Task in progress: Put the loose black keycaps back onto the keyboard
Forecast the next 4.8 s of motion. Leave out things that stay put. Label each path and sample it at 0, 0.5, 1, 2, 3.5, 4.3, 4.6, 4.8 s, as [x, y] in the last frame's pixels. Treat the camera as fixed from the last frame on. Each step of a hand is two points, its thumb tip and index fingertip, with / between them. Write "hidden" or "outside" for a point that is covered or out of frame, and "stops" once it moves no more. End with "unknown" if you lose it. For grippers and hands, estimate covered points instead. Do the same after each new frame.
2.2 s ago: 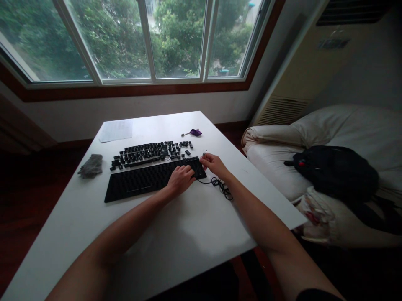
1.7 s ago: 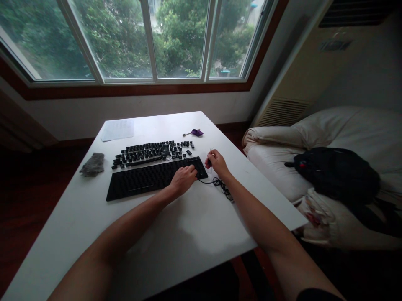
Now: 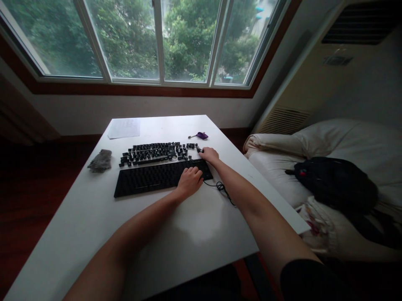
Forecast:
wire keycap puller: [202, 151] [201, 151] [203, 155] [210, 164] [207, 172] [212, 173] [220, 171] [217, 171]
black keycap: hidden hidden hidden hidden hidden [200, 174] [193, 168] [193, 157]
left hand: [202, 179]/[201, 177] [201, 178]/[200, 175] [200, 180]/[200, 177] [200, 180]/[200, 177] [201, 179]/[200, 177] [201, 178]/[200, 176] [197, 169]/[196, 167] [196, 160]/[196, 158]
right hand: [200, 154]/[203, 153] [199, 153]/[202, 153] [202, 157]/[201, 158] [208, 162]/[208, 164] [206, 169]/[205, 174] [215, 167]/[211, 171] [225, 163]/[219, 168] [222, 164]/[217, 170]

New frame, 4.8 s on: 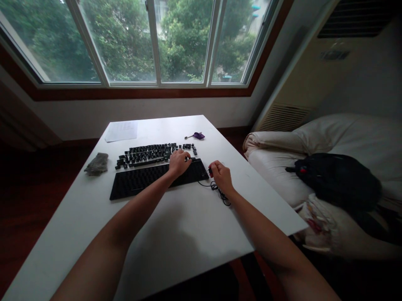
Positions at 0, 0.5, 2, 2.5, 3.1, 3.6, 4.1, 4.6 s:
wire keycap puller: [210, 171] [215, 170] [214, 156] [209, 160] [204, 166] [215, 160] [211, 163] [208, 165]
black keycap: hidden hidden [213, 161] [205, 166] [203, 170] [204, 168] [201, 170] [201, 170]
left hand: [190, 161]/[190, 159] [192, 157]/[190, 155] [200, 172]/[201, 173] [200, 180]/[199, 174] [200, 180]/[199, 174] [201, 179]/[201, 172] [198, 173]/[198, 170] [198, 174]/[200, 170]
right hand: [214, 164]/[210, 170] [219, 161]/[215, 167] [213, 164]/[215, 158] [207, 164]/[206, 162] [204, 171]/[202, 170] [213, 165]/[213, 163] [209, 166]/[210, 165] [206, 168]/[208, 167]

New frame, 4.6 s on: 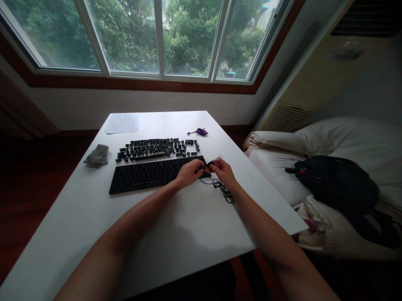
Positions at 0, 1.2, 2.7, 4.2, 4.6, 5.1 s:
wire keycap puller: [213, 162] [220, 160] [220, 160] [215, 157] [210, 144] [199, 138]
black keycap: [205, 166] [201, 149] [200, 152] stops
left hand: [202, 170]/[204, 167] [201, 151]/[204, 148] [202, 154]/[202, 151] [101, 164]/[104, 160] [102, 166]/[100, 160] [101, 169]/[98, 161]
right hand: [211, 165]/[212, 164] [220, 161]/[221, 161] [220, 161]/[221, 162] [214, 156]/[215, 155] [211, 146]/[212, 142] [200, 141]/[201, 140]

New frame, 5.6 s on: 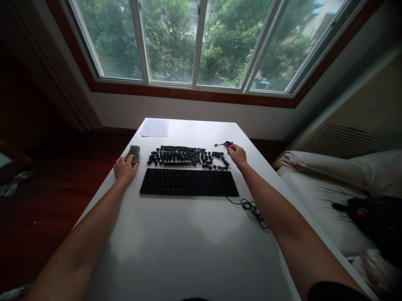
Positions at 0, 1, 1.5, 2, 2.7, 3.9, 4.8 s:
grey cleaning cloth: [133, 155] [137, 157] [135, 157] [143, 151] [151, 160] [149, 174] [181, 173]
left hand: [138, 164]/[132, 156] [136, 165]/[134, 163] [135, 164]/[133, 162] [140, 159]/[139, 157] [144, 179]/[144, 171] [148, 181]/[147, 170] [146, 183]/[151, 171]

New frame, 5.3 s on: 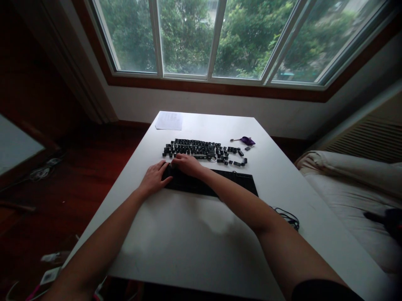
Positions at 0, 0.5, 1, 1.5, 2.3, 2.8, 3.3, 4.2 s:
grey cleaning cloth: [174, 166] [202, 169] [171, 167] [229, 179] [171, 173] [168, 171] [233, 179] [166, 172]
right hand: [176, 167]/[172, 165] [201, 166]/[198, 165] [173, 168]/[168, 166] [228, 176]/[219, 176] [176, 172]/[170, 169] [171, 175]/[168, 172] [240, 181]/[231, 179] [171, 176]/[166, 173]

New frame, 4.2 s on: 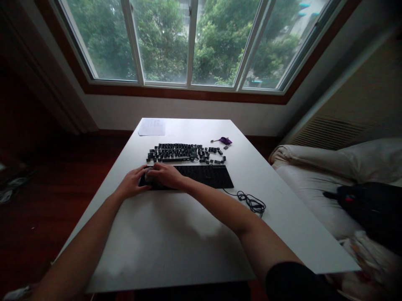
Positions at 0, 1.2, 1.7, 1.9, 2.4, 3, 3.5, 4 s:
grey cleaning cloth: [149, 175] [203, 175] [147, 181] [159, 181] [229, 184] [171, 172] [170, 172] [234, 175]
right hand: [154, 178]/[149, 175] [208, 176]/[200, 171] [152, 186]/[146, 183] [164, 184]/[159, 183] [234, 183]/[225, 182] [176, 173]/[171, 168] [177, 174]/[172, 174] [238, 176]/[233, 172]

